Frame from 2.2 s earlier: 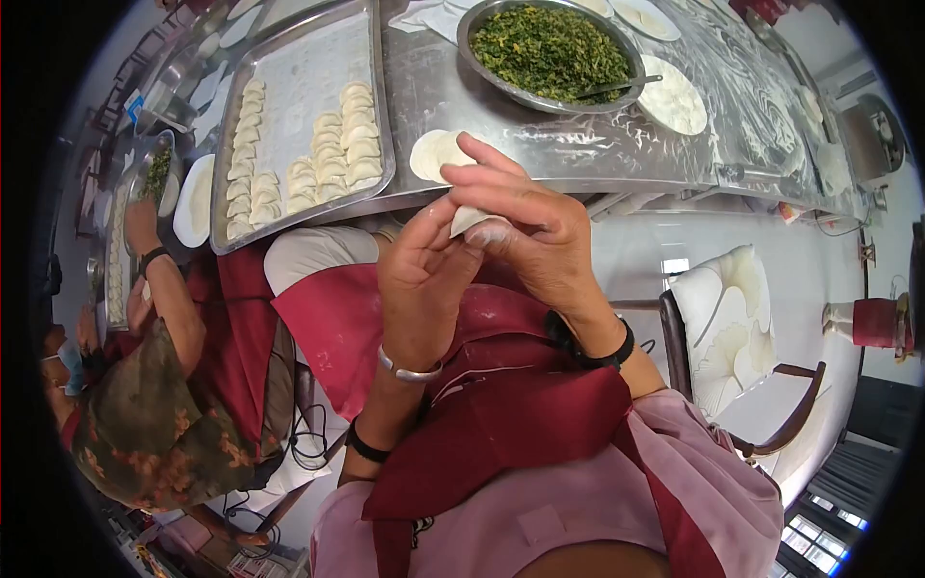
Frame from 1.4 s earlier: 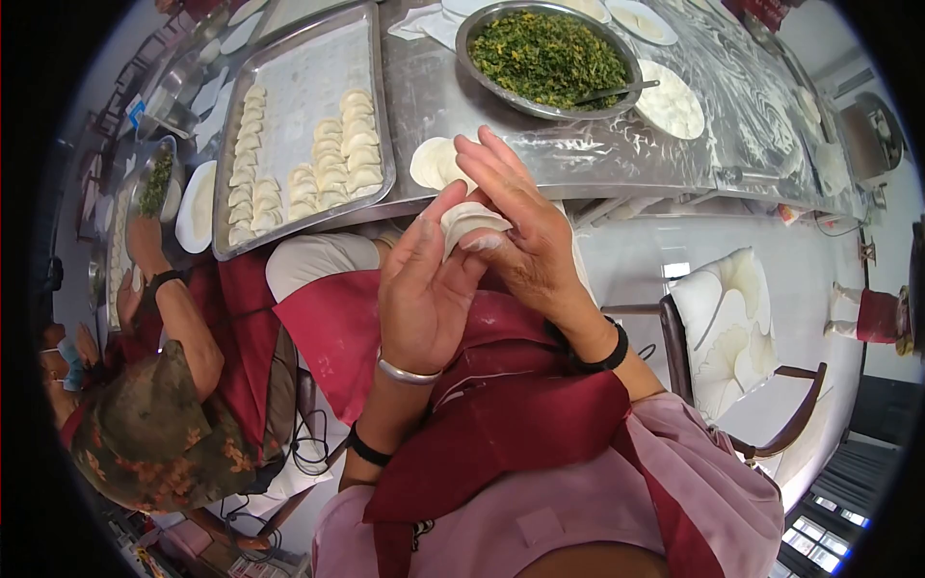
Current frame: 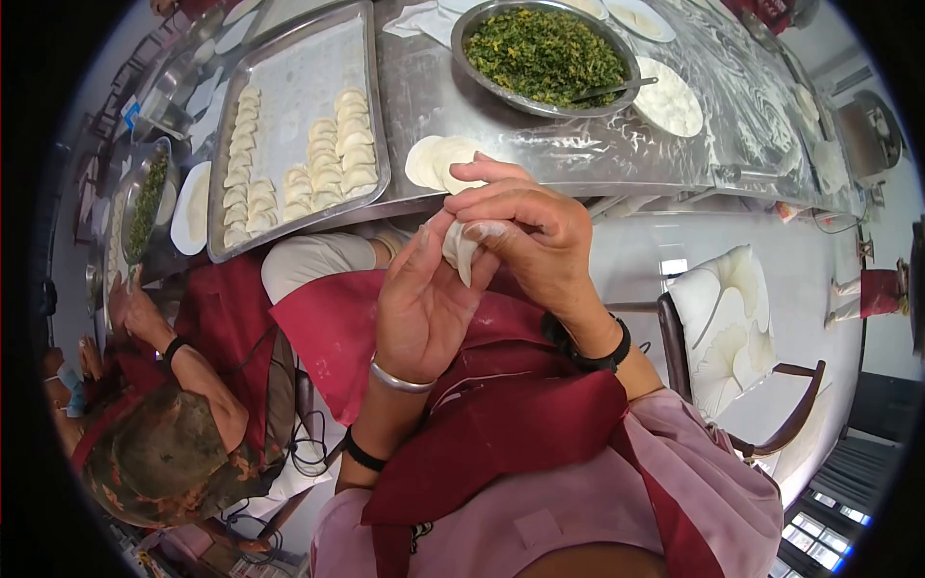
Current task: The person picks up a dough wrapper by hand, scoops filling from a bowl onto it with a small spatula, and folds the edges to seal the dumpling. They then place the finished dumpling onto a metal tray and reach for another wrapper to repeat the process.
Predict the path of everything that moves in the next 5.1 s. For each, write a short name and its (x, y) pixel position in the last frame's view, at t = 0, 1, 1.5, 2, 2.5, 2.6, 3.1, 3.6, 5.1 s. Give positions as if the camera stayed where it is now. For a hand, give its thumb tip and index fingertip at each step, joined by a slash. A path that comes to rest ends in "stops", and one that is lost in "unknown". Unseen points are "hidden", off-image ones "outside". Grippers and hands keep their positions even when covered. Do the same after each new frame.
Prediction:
folded white dumpling: (460, 249) (456, 234) (454, 244) (450, 247) (447, 249) (460, 241) (439, 246) (433, 221) (294, 155)
left hand: (420, 226)/(467, 195) (408, 227)/(464, 201) (408, 231)/(469, 214) (412, 225)/(474, 219) (397, 224)/(460, 210) (387, 223)/(458, 207) (383, 224)/(438, 206) (402, 203)/(437, 188) (286, 160)/(296, 141)
right hand: (469, 236)/(462, 214) (462, 231)/(455, 222) (454, 250)/(446, 237) (454, 259)/(438, 247) (448, 263)/(425, 230) (448, 261)/(426, 210) (441, 248)/(423, 216) (440, 232)/(433, 176) (530, 152)/(519, 134)

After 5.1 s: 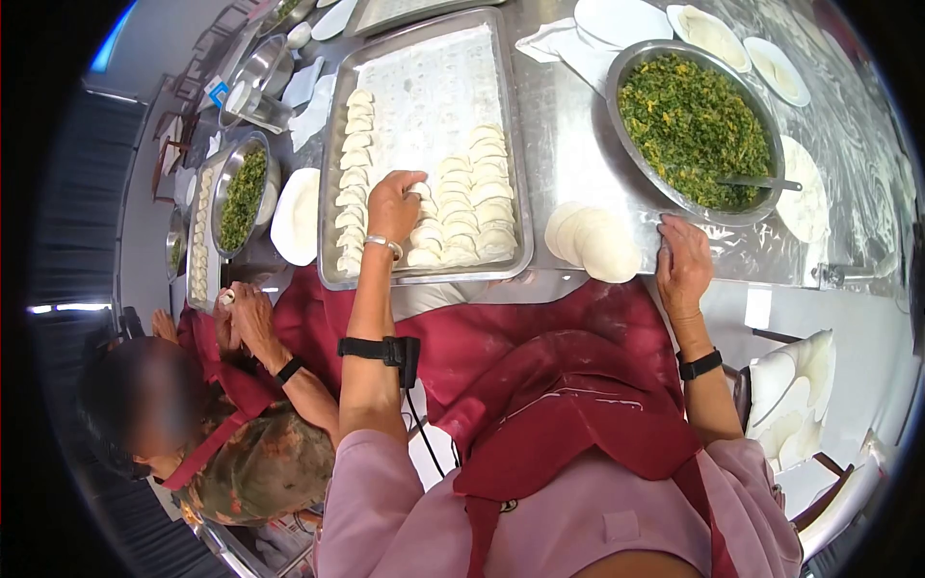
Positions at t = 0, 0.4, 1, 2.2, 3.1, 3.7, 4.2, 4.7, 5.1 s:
round dough wrapper: (608, 251) (608, 251) (608, 251) (603, 257) (618, 305) (652, 307) stops
small metal spatula: (759, 182) (759, 182) (759, 182) (759, 182) (759, 182) (759, 182) (759, 182) (755, 183) (740, 174)
left hand: (410, 195)/(422, 175) (411, 195)/(423, 183) (410, 198)/(424, 185) (530, 354)/(537, 344) (588, 294)/(622, 273) (642, 295)/(654, 265) unknown
right hand: (670, 245)/(665, 227) (670, 247)/(666, 228) (669, 248)/(666, 229) (620, 261)/(617, 251) (646, 294)/(634, 282) (804, 198)/(810, 192) (814, 204)/(825, 195) (792, 178)/(792, 175) (773, 168)/(765, 171)

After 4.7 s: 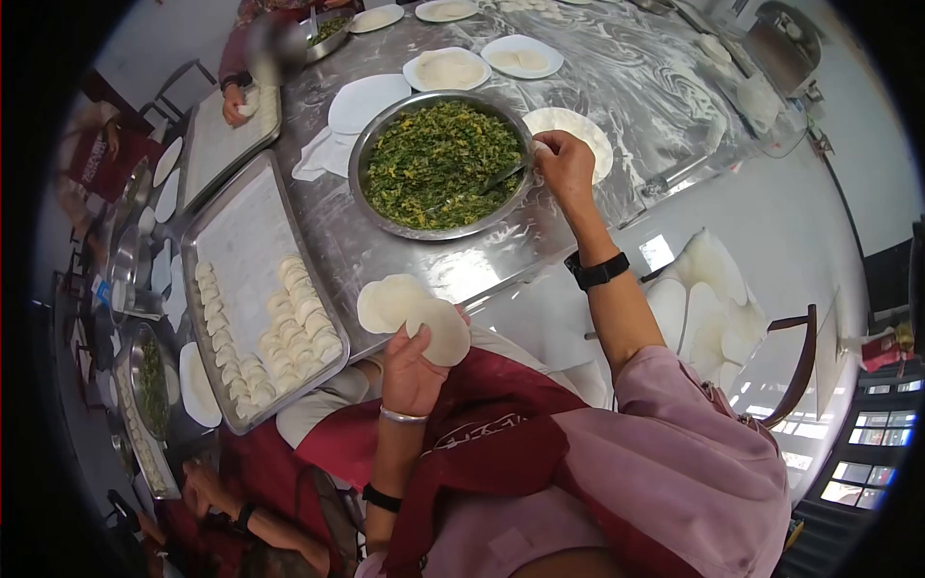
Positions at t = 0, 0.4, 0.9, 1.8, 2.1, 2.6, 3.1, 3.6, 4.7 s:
round dough wrapper: (438, 332) (439, 330) (426, 330) (371, 262) (386, 218) (384, 224) (391, 238) (392, 252) (391, 264)
small metal spatula: (512, 172) (487, 176) (440, 183) (436, 167) (449, 175) (421, 227) (440, 218) (459, 209) (494, 181)
left hand: (424, 328)/(433, 300) (426, 326)/(435, 298) (410, 325)/(417, 295) (335, 252)/(364, 237) (341, 206)/(380, 190) (337, 209)/(374, 195) (345, 230)/(383, 213) (348, 244)/(384, 224) (346, 259)/(383, 241)
right hand: (534, 144)/(536, 141) (503, 152)/(499, 159) (450, 166)/(448, 173) (476, 157)/(467, 157) (487, 161)/(476, 158) (470, 244)/(449, 232) (477, 194)/(467, 194) (500, 188)/(493, 187) (515, 170)/(511, 170)

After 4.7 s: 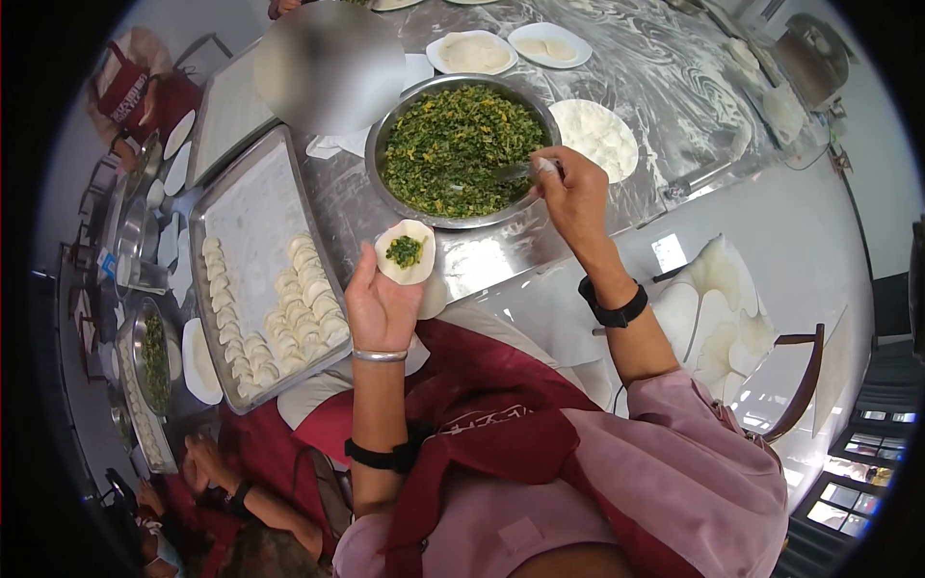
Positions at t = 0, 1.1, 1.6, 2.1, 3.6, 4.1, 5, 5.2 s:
small metal spatula: (517, 172) (478, 175) (418, 142) (438, 158) (491, 188) (487, 183) stops
right hand: (541, 162)/(537, 163) (500, 173)/(497, 166) (424, 134)/(420, 132) (444, 155)/(436, 151) (523, 171)/(519, 174) (506, 167)/(502, 171) (522, 160)/(519, 162) (528, 163)/(521, 165)

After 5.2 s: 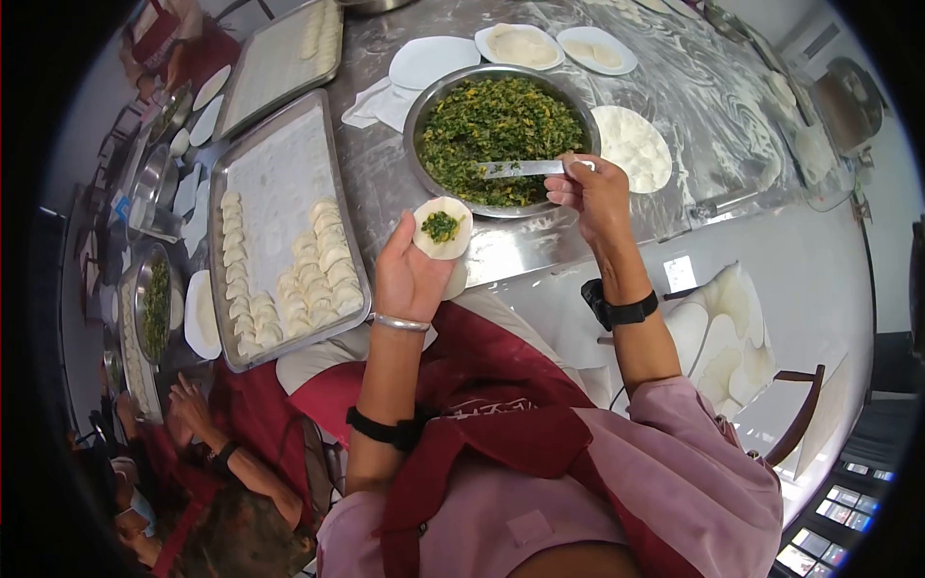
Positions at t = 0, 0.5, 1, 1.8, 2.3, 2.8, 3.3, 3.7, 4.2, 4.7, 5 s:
round dough wrapper: (441, 228) (437, 217) (448, 230) (439, 237) (438, 242) (426, 254) (402, 233) (401, 235) (404, 244) (404, 255) (410, 261)
small metal spatula: (529, 168) (483, 222) (503, 206) (511, 207) stops
left hand: (403, 211)/(440, 202) (397, 200)/(435, 191) (405, 213)/(447, 198) (398, 219)/(439, 206) (395, 224)/(439, 206) (444, 252)/(444, 217) (394, 244)/(388, 207) (395, 250)/(383, 216) (405, 254)/(398, 216) (404, 258)/(393, 222) (412, 263)/(408, 232)
right hand: (569, 159)/(561, 160) (518, 237)/(504, 225) (555, 182)/(544, 182) (526, 208)/(513, 200) (475, 267)/(456, 252) (441, 243)/(438, 230) (435, 239)/(437, 203) (420, 246)/(422, 215) (430, 242)/(424, 225) (421, 256)/(419, 235) (427, 260)/(425, 241)

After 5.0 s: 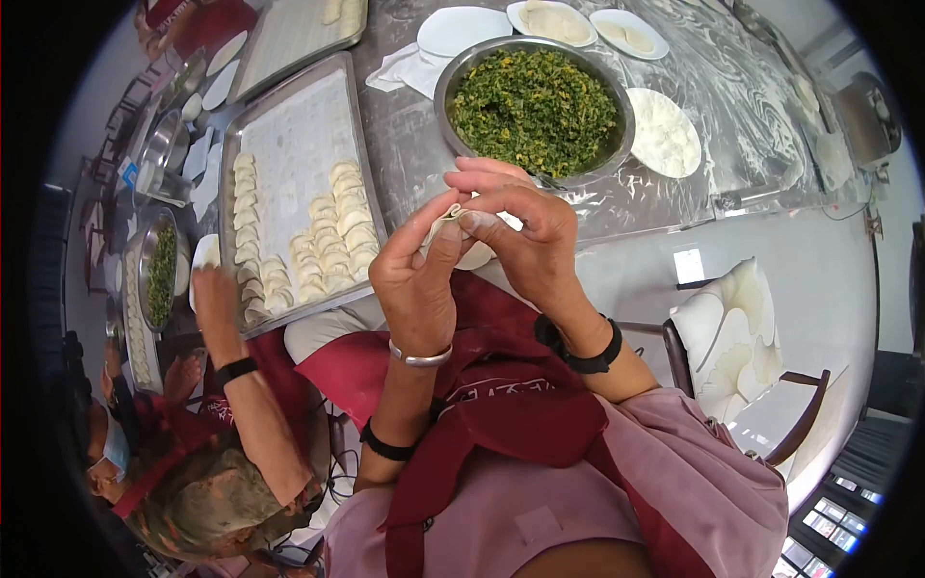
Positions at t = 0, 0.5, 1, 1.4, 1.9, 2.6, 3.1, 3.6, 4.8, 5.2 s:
round dough wrapper: (447, 223) (448, 236) (450, 245) (439, 223) (440, 221) (451, 240) (450, 242) (450, 245) (437, 258) (437, 258)
left hand: (450, 224)/(445, 192) (453, 240)/(455, 198) (457, 239)/(443, 185) (434, 231)/(430, 193) (439, 237)/(437, 194) (456, 257)/(443, 197) (447, 254)/(432, 199) (450, 270)/(453, 220) (443, 267)/(437, 221) (400, 252)/(427, 214)
right hand: (466, 223)/(465, 202) (469, 236)/(459, 218) (467, 236)/(452, 214) (455, 223)/(453, 207) (454, 229)/(445, 191) (449, 254)/(434, 225) (443, 248)/(437, 231) (442, 264)/(418, 236) (432, 267)/(412, 224) (432, 259)/(414, 209)

